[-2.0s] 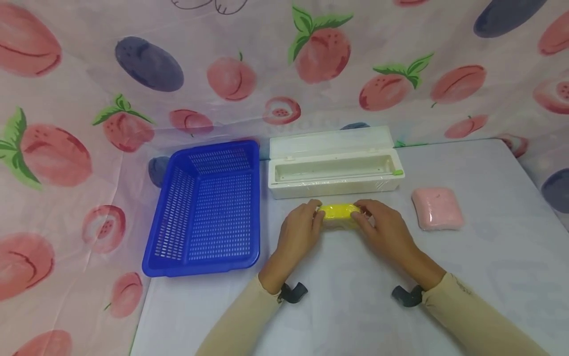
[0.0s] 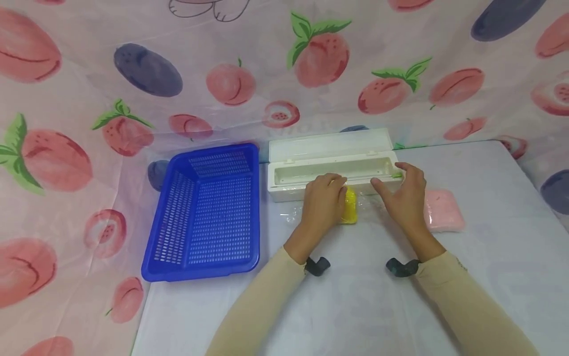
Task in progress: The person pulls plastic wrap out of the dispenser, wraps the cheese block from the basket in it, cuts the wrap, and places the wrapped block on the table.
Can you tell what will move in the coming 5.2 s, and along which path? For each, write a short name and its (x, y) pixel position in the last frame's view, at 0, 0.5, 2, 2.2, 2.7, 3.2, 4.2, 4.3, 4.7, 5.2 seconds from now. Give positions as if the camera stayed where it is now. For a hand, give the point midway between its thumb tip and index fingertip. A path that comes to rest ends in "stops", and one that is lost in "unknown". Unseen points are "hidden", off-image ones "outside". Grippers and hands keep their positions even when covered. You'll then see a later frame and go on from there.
small green slide cutter: (397, 175) (397, 174) hidden hidden hidden hidden (306, 183) (303, 184) (285, 186) (273, 187)
left hand: (347, 184) (386, 173) (372, 171) (377, 172) (375, 177) (342, 181) (288, 180) (286, 181) (279, 183) (273, 184)

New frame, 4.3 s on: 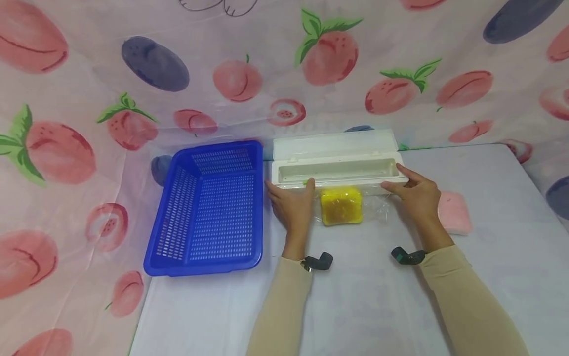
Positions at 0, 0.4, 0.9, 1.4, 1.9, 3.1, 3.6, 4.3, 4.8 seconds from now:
yellow cheese block in clear plastic wrap: (341, 206) (341, 206) (341, 206) (341, 206) (342, 208) (344, 241) stops
small green slide cutter: (308, 183) (289, 184) (277, 186) stops
left hand: (290, 179) (283, 181) (277, 183) (291, 195) (322, 203) (330, 238) (328, 256) (341, 263) (339, 251)
right hand: (392, 172) (392, 172) (392, 172) (401, 181) (366, 199) (356, 216) (362, 243) (362, 253) (356, 252)

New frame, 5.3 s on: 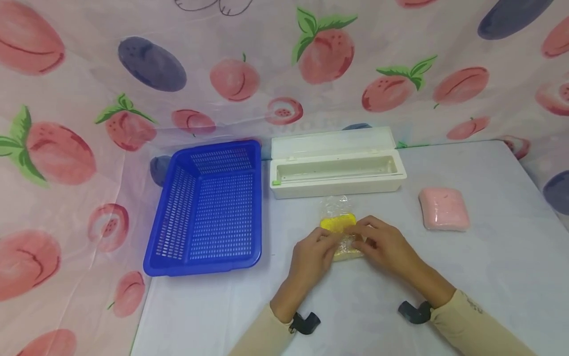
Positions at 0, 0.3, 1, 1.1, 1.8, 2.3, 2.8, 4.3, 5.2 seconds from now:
yellow cheese block in clear plastic wrap: (341, 236) (341, 236) (341, 236) (342, 236) (342, 234) (340, 241) (341, 242) (342, 241) (347, 248)
left hand: (341, 240) (340, 242) (340, 249) (340, 249) (349, 249) (346, 241) (341, 241) (339, 248) (340, 236)
right hand: (351, 239) (352, 245) (356, 246) (356, 245) (369, 227) (366, 230) (358, 259) (352, 253) (353, 234)

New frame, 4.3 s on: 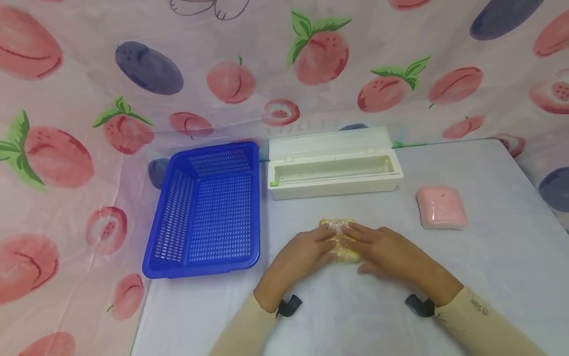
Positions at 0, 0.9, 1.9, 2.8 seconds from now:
yellow cheese block in clear plastic wrap: (340, 240) (345, 248) (358, 229) hidden
left hand: (337, 248) (338, 236) (349, 225) unknown
right hand: (350, 252) (350, 234) (375, 223) unknown

